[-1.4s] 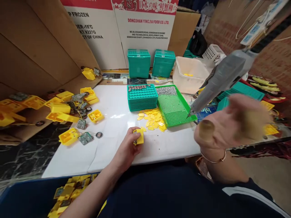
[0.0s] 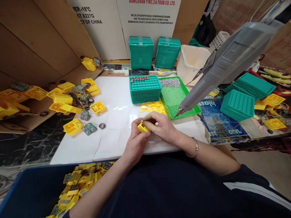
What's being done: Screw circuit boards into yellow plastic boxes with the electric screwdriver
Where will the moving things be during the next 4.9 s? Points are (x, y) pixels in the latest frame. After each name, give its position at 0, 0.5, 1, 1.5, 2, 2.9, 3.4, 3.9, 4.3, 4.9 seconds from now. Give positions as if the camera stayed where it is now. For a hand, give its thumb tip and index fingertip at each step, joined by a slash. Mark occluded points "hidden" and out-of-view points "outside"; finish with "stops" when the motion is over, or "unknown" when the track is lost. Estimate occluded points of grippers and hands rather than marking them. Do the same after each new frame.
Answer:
yellow plastic box: (143, 127) (143, 126) (141, 127) (138, 125) (137, 125) (135, 130) (139, 130) (146, 130) (147, 130) (151, 130)
small yellow battery cover: hidden hidden hidden hidden hidden hidden (145, 123) (152, 123) (154, 126) (151, 128)
left hand: (150, 132)/(144, 119) (143, 124)/(143, 120) (144, 127)/(141, 120) unknown
right hand: (145, 122)/(143, 123) (150, 95)/(149, 95) (144, 82)/(145, 83) (139, 125)/(141, 126) (139, 124)/(141, 126) (140, 114)/(138, 116) (151, 124)/(147, 123) (158, 125)/(154, 124) (159, 130)/(154, 130) (155, 129)/(155, 128)

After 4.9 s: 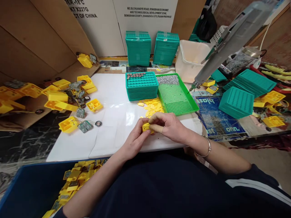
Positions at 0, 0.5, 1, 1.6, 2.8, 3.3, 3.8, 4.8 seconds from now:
gray electric screwdriver: (234, 38) (234, 38) (234, 38) (221, 61) (211, 64) (216, 67) (230, 62) (230, 62)
yellow plastic box: (147, 128) (149, 130) (151, 130) (156, 128) (155, 126) (155, 128) hidden hidden
yellow plastic box: (69, 125) (69, 125) (69, 125) (69, 125) (69, 125) (69, 125) (69, 125) (131, 130)
small yellow battery cover: (146, 126) (149, 127) (151, 127) (157, 125) (155, 123) (155, 124) hidden hidden
left hand: (151, 129)/(152, 122) (148, 129)/(153, 125) (156, 126)/(156, 125) (163, 124)/(161, 125) (157, 124)/(158, 120) (162, 125)/(159, 123) (59, 145)/(65, 142) (134, 134)/(130, 131)
right hand: (151, 127)/(151, 126) (149, 128)/(147, 123) (222, 117)/(287, 94) (197, 70)/(199, 66) (171, 97)/(163, 98) (172, 112)/(162, 105) (191, 76)/(206, 71) (150, 131)/(146, 130)

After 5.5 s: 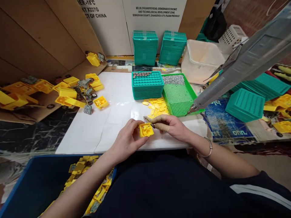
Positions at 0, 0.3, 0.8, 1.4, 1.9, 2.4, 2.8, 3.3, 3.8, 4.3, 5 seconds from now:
gray electric screwdriver: (246, 64) (246, 64) (246, 64) (246, 64) (246, 64) (246, 64) (246, 64) (246, 64) (228, 57) (225, 64) (225, 66)
yellow plastic box: (146, 130) (147, 128) (145, 124) (144, 124) (144, 120) (147, 125) (148, 126) (151, 125) (160, 127) stops
green circuit board: (149, 121) (150, 119) (152, 115) (153, 115) (151, 121) (148, 127) (149, 127) (150, 125) (157, 128) (157, 128) (161, 126)
small round black speaker: hidden (152, 130) (148, 126) (148, 126) (147, 122) hidden hidden hidden hidden hidden hidden
left hand: (147, 136)/(145, 126) (154, 136)/(152, 123) (152, 125)/(145, 118) (150, 121)/(143, 117) (147, 121)/(143, 114) (148, 125)/(151, 118) (149, 127)/(153, 118) (151, 124)/(153, 118) (161, 124)/(164, 119) stops
right hand: (154, 125)/(151, 123) (153, 131)/(151, 131) (156, 121)/(151, 120) (156, 118)/(156, 107) (158, 136)/(151, 137) (151, 126)/(147, 125) (149, 124)/(149, 125) (198, 102)/(212, 77) (203, 70)/(205, 70) (203, 72)/(205, 74) (173, 101)/(170, 103)

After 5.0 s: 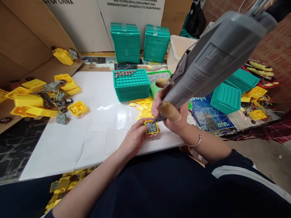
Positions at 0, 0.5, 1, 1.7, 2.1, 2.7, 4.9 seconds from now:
gray electric screwdriver: (209, 64) (188, 71) (224, 60) stops
yellow plastic box: (151, 127) (152, 128) (127, 127) (125, 130) (122, 127) (128, 127) (121, 126)
left hand: (151, 127)/(154, 120) (152, 127)/(154, 120) (130, 125)/(131, 123) (124, 130)/(126, 122) (132, 131)/(124, 118) (127, 125)/(127, 120) (128, 131)/(123, 121)
right hand: (159, 104)/(156, 105) (153, 108)/(150, 107) unknown

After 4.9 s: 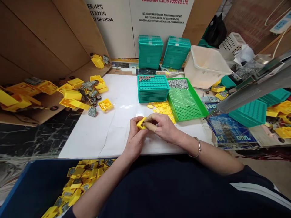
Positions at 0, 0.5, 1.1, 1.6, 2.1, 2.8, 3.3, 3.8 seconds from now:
gray electric screwdriver: (259, 85) (259, 85) (259, 85) (259, 85) (259, 85) (259, 85) (230, 57) (238, 69)
yellow plastic box: (141, 124) (146, 126) (141, 130) (146, 128) (154, 127) (160, 129) (165, 131) (165, 130)
small yellow battery cover: hidden hidden hidden (154, 122) (158, 123) (162, 126) (165, 128) (166, 127)
left hand: (147, 129)/(143, 120) (150, 131)/(147, 121) (142, 125)/(144, 122) (147, 124)/(148, 120) (157, 125)/(158, 122) (164, 133)/(164, 125) (173, 128)/(168, 125) (173, 126)/(168, 124)
right hand: (145, 124)/(145, 125) (146, 125)/(150, 122) (156, 121)/(156, 122) (157, 122)/(155, 122) (164, 126)/(162, 127) (157, 128)/(159, 124) (204, 79)/(208, 68) (213, 76)/(211, 77)

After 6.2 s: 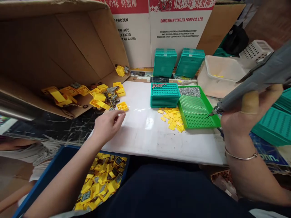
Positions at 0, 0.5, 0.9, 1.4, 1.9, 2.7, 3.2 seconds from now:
gray electric screwdriver: (257, 79) (244, 94) stops
yellow plastic box: (122, 107) (133, 126) (136, 139) (145, 136) (156, 133) (155, 132) (153, 134)
green circuit board: hidden (126, 121) (132, 130) (145, 123) (159, 124) (160, 123) hidden
left hand: (124, 115)/(124, 115) (135, 132)/(132, 134) (138, 145)/(135, 146) (146, 142)/(146, 136) (159, 140)/(157, 128) (163, 134)/(157, 126) (158, 137)/(156, 128)
right hand: (207, 104)/(205, 85) (167, 124)/(161, 119) (137, 117)/(137, 119) (162, 133)/(161, 133) (162, 135)/(160, 134) (166, 134)/(159, 137) (167, 128)/(163, 123)

